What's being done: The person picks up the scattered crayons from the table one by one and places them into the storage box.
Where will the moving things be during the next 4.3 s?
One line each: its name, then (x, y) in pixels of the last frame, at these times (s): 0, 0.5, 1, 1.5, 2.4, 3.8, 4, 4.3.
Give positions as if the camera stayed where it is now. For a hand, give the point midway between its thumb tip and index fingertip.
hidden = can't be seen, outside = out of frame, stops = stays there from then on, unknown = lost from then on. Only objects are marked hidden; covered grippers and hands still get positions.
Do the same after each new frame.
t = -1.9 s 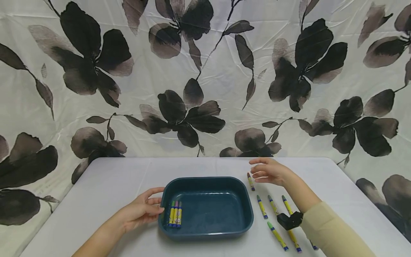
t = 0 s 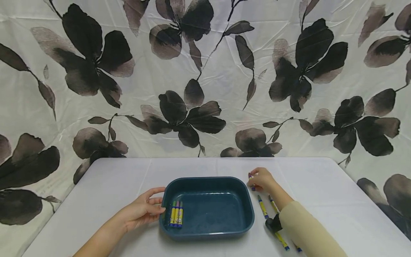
brown crayon with yellow wrapper: (252, 182) (250, 182) (249, 176) (244, 172) (224, 181) (199, 211) (198, 211) (185, 215)
right hand: (243, 179) (242, 178) (242, 173) (236, 167) (217, 176) (191, 205) stops

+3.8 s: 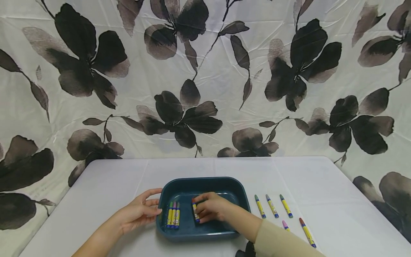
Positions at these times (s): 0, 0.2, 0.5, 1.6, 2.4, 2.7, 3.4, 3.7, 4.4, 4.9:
brown crayon with yellow wrapper: (196, 212) (195, 212) (182, 217) stops
right hand: (188, 206) (187, 206) (188, 204) (210, 179) (230, 168) (239, 168) (261, 172) (267, 176) (276, 186) (278, 193)

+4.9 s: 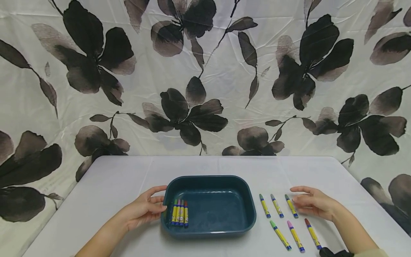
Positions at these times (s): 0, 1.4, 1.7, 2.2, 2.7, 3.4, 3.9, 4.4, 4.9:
dark green crayon with yellow wrapper: (292, 206) (292, 206) (291, 203) (281, 192) (265, 184) (247, 184) (235, 187) (227, 188) (218, 194)
right hand: (283, 193) (279, 200) (278, 195) (268, 184) (254, 177) (236, 176) (225, 180) (217, 182) (208, 187)

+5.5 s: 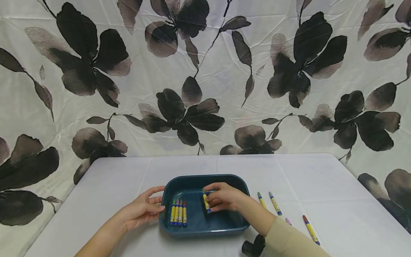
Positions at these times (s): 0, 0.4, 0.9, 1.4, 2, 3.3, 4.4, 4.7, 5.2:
dark green crayon with yellow wrapper: (207, 202) (188, 212) stops
right hand: (198, 194) (197, 196) (202, 188) (211, 181) (225, 176) (258, 175) (266, 191) (266, 194) (263, 197)

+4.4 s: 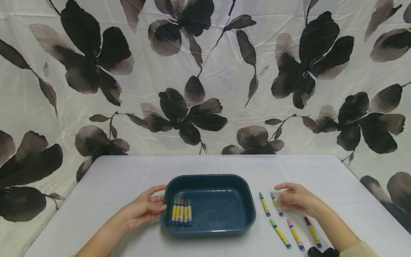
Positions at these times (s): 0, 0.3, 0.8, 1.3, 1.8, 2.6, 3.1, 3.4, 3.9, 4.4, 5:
gray crayon with yellow wrapper: (277, 204) (277, 204) (277, 206) (278, 206) (275, 204) (266, 195) (256, 190) (249, 189) (240, 189) (230, 191) (221, 198)
right hand: (268, 192) (268, 195) (265, 198) (265, 199) (263, 196) (256, 187) (246, 182) (239, 182) (230, 181) (221, 183) (211, 189)

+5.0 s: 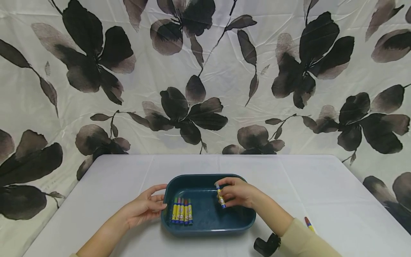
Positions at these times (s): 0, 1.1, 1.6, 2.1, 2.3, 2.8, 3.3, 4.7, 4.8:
gray crayon with yellow wrapper: (221, 196) (208, 206) (198, 210) stops
right hand: (211, 188) (200, 198) (200, 197) (210, 187) (214, 184) (227, 177) (244, 176) (258, 196) (256, 196)

